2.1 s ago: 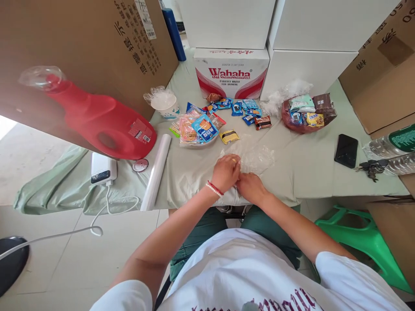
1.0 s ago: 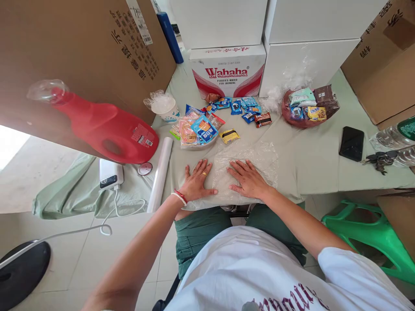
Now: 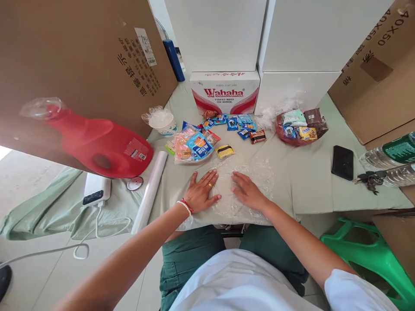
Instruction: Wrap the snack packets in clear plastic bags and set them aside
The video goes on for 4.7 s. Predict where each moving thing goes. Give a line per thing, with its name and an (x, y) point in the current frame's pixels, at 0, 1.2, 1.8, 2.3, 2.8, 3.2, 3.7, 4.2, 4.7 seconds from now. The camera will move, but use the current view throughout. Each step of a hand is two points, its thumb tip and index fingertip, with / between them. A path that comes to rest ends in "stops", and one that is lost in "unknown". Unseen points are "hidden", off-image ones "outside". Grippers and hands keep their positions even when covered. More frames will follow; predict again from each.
orange-brown snack packet: (209, 114) (237, 149) (233, 183) (234, 183) (234, 184) (234, 184) (235, 183) (234, 187) (234, 187)
left hand: (220, 196)/(220, 175) (221, 200)/(219, 175) (208, 190)/(202, 179) (220, 187)/(214, 190) (207, 189)/(205, 190) (197, 190)/(198, 190) (223, 190)/(221, 175) (212, 195)/(217, 180) (212, 199)/(213, 203)
right hand: (232, 188)/(229, 178) (244, 158)/(241, 156) (231, 190)/(228, 177) (232, 190)/(230, 176) (232, 190)/(230, 176) (232, 190)/(230, 176) (235, 190)/(232, 176) (242, 195)/(241, 176) (258, 204)/(253, 206)

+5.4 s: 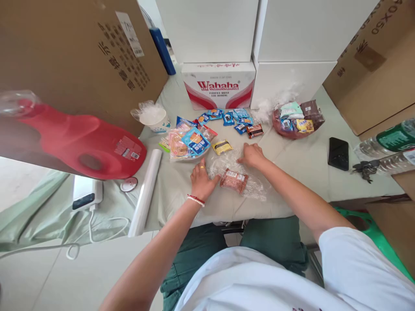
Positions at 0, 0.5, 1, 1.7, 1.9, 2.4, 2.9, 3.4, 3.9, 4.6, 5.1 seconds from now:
clear plastic wrap sheet: (237, 178) (236, 177) (236, 179) (236, 178) (230, 175) (237, 179) (240, 182) (240, 181) (224, 177) (309, 86) (298, 104)
orange-brown snack packet: (234, 180) (227, 180) (231, 180) (232, 179) (229, 179) (232, 180) (234, 179) (236, 179) (224, 177) (309, 86) (298, 104)
left hand: (218, 174)/(205, 158) (217, 172)/(214, 172) (214, 172)/(211, 173) (221, 172)/(214, 165) (218, 171)/(214, 175) (227, 178)/(232, 176) (234, 189)/(240, 179) (237, 186)/(241, 181) (203, 208)/(209, 197) (203, 197)/(205, 191) (202, 197)/(205, 191)
right hand: (237, 160)/(243, 150) (231, 180)/(226, 179) (236, 166)/(231, 168) (239, 160)/(235, 162) (231, 180)/(224, 180) (228, 191)/(222, 188) (273, 158)/(272, 159) (252, 183)/(250, 182) (217, 186)/(223, 174) (323, 76)/(324, 70) (301, 77)/(307, 80)

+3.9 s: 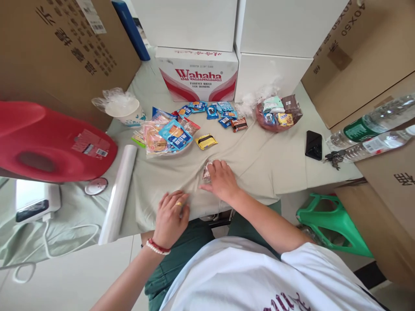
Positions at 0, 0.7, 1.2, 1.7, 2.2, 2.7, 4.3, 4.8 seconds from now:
clear plastic wrap sheet: (209, 172) (289, 82) (280, 99) stops
orange-brown snack packet: (209, 172) (290, 82) (280, 99) stops
clear plastic wrap sheet: hidden hidden hidden (239, 139) (236, 176) (233, 178) (216, 185) (219, 151)
left hand: (187, 205)/(193, 194) (188, 194)/(190, 188) (187, 195)/(189, 188) (184, 195)/(186, 193) (234, 173)/(230, 178) (225, 175)/(222, 181) (192, 177)/(200, 180) (192, 160)/(190, 162)
right hand: (202, 182)/(208, 170) (301, 73)/(302, 67) (282, 72)/(287, 76) (233, 150)/(229, 153) (238, 201)/(229, 200) (247, 173)/(244, 170) (222, 179)/(218, 163) (241, 147)/(246, 144)

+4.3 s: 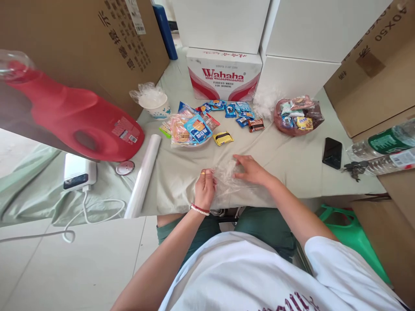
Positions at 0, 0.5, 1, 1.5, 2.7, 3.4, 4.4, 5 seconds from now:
clear plastic wrap sheet: (228, 180) (236, 147) (243, 166) (250, 167) (249, 173) (251, 174) (240, 172) (240, 172)
left hand: (209, 168)/(214, 173) (212, 152)/(210, 153) (213, 177)/(219, 176) (225, 183)/(228, 173) (224, 167)/(221, 170) (228, 167)/(225, 171) (232, 182)/(229, 164) (222, 183)/(220, 165)
right hand: (235, 174)/(232, 159) (259, 144)/(264, 142) (270, 185)/(264, 187) (278, 181)/(274, 180) (228, 200)/(222, 189) (231, 205)/(226, 195) (253, 198)/(247, 185) (259, 135)/(256, 128)

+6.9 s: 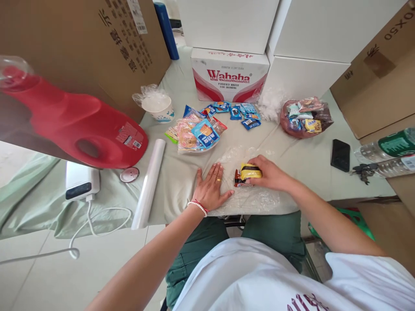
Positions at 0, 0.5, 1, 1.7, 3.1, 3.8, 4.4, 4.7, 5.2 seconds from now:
clear plastic wrap sheet: (250, 180) (250, 180) (250, 180) (247, 172) (246, 177) (242, 179) (253, 186) (252, 185) (248, 180)
yellow snack packet with black stripe: (250, 173) (249, 172) (245, 176) (245, 176) (242, 176) (243, 177) (247, 180) (246, 180) (243, 177)
left hand: (232, 190)/(224, 166) (232, 190)/(224, 167) (213, 185)/(222, 173) (222, 172)/(221, 176) (226, 188)/(232, 182) (230, 162)/(230, 165) (252, 194)/(259, 183) (249, 196)/(258, 182) (247, 193)/(249, 177)
right hand: (247, 179)/(247, 163) (248, 180)/(244, 167) (259, 198)/(256, 182) (269, 176)/(265, 177) (244, 188)/(236, 182) (247, 191)/(237, 184) (267, 211)/(258, 204) (269, 191)/(271, 189) (250, 167)/(249, 167)

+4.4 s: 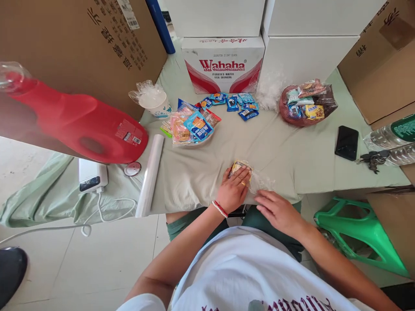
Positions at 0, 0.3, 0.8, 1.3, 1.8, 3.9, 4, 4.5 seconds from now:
clear plastic wrap sheet: (248, 176) (247, 176) (241, 171) (250, 178) (243, 172) (305, 74) (305, 85) (304, 88)
left hand: (247, 184)/(254, 174) (244, 187)/(253, 172) (243, 184)/(242, 168) (243, 184)/(254, 174) (243, 184)/(252, 175) (201, 188)/(206, 179) stops
right hand: (262, 201)/(253, 194) (265, 182)/(268, 180) (243, 158)/(242, 158) (292, 177)/(287, 179) (259, 188)/(255, 183) (278, 83)/(289, 87) (283, 92)/(289, 92) (286, 87)/(293, 83)

